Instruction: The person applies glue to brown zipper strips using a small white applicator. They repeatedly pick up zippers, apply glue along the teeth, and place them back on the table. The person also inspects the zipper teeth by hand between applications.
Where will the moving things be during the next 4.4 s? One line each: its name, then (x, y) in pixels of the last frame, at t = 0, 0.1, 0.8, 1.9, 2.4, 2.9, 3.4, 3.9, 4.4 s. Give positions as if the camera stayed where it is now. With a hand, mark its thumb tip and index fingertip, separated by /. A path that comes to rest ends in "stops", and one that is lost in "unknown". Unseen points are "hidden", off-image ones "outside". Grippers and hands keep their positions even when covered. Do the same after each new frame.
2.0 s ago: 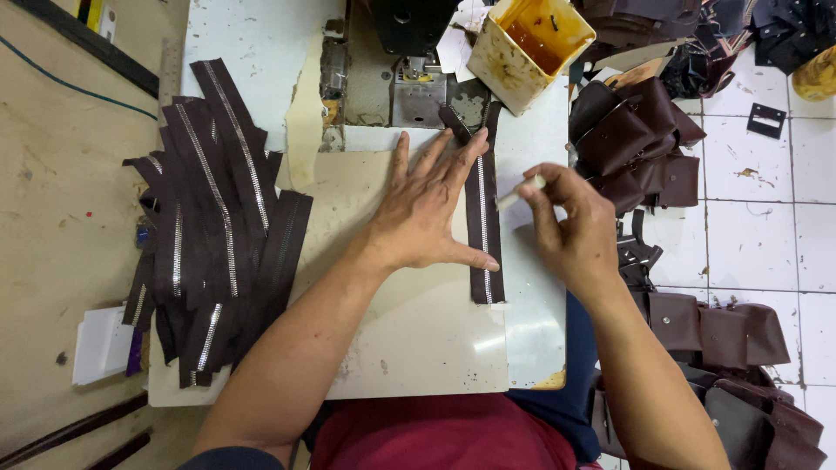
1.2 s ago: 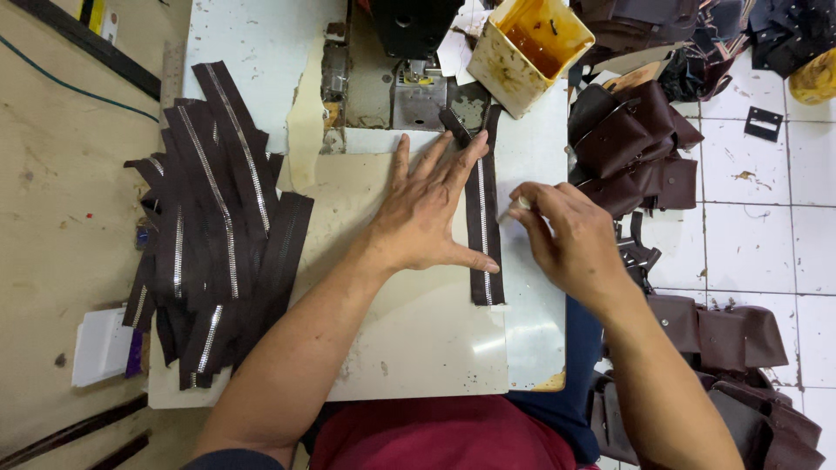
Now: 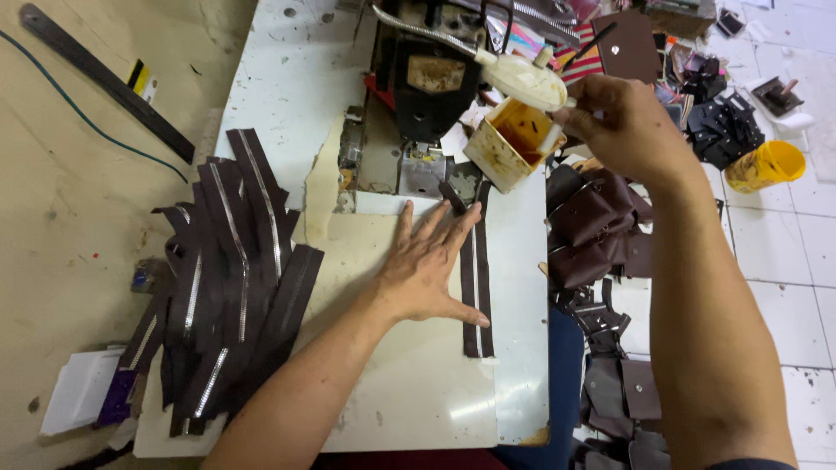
small white glue applicator: (559, 124) (557, 145) (510, 260) (507, 312) (506, 330) (501, 361) (624, 354) (513, 347) (554, 374)
right hand: (556, 121)/(563, 128) (557, 134)/(560, 139) (515, 257)/(518, 249) (512, 310)/(514, 300) (507, 331)/(508, 319) (511, 357)/(505, 346) (643, 362)/(651, 351) (524, 353)/(520, 340) (563, 385)/(550, 364)

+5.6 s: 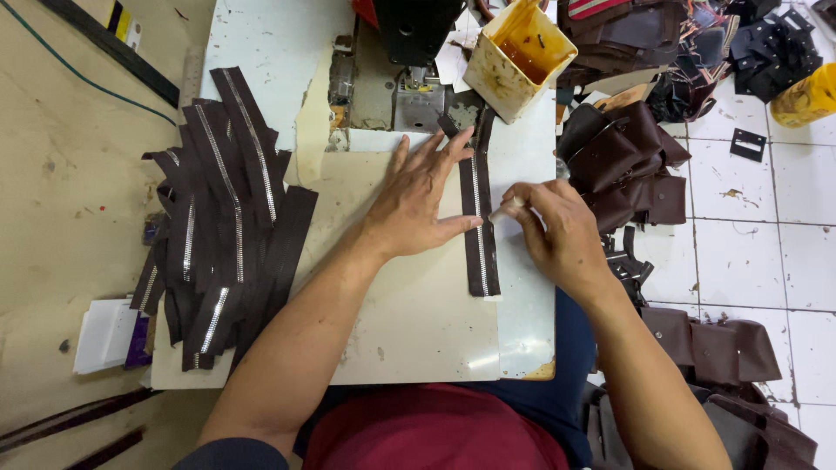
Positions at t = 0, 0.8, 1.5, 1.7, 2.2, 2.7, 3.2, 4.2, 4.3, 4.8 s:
small white glue applicator: (506, 209) (588, 259) (626, 259) (607, 247) (499, 208) (392, 130) stops
brown zipper strip with split end: (477, 206) (453, 189) (438, 238) (417, 254) (433, 251) stops
left hand: (479, 224)/(468, 128) (447, 170)/(433, 149) (431, 210)/(448, 240) (419, 244)/(431, 278) (512, 230)/(513, 212) (404, 136)/(396, 138) stops
right hand: (507, 206)/(508, 205) (612, 260)/(607, 253) (652, 266)/(649, 248) (619, 261)/(640, 244) (510, 219)/(515, 219) (497, 171)/(546, 132) (491, 173)/(544, 123) (516, 218)/(558, 159) (476, 237)/(488, 191) (478, 228)/(489, 185)

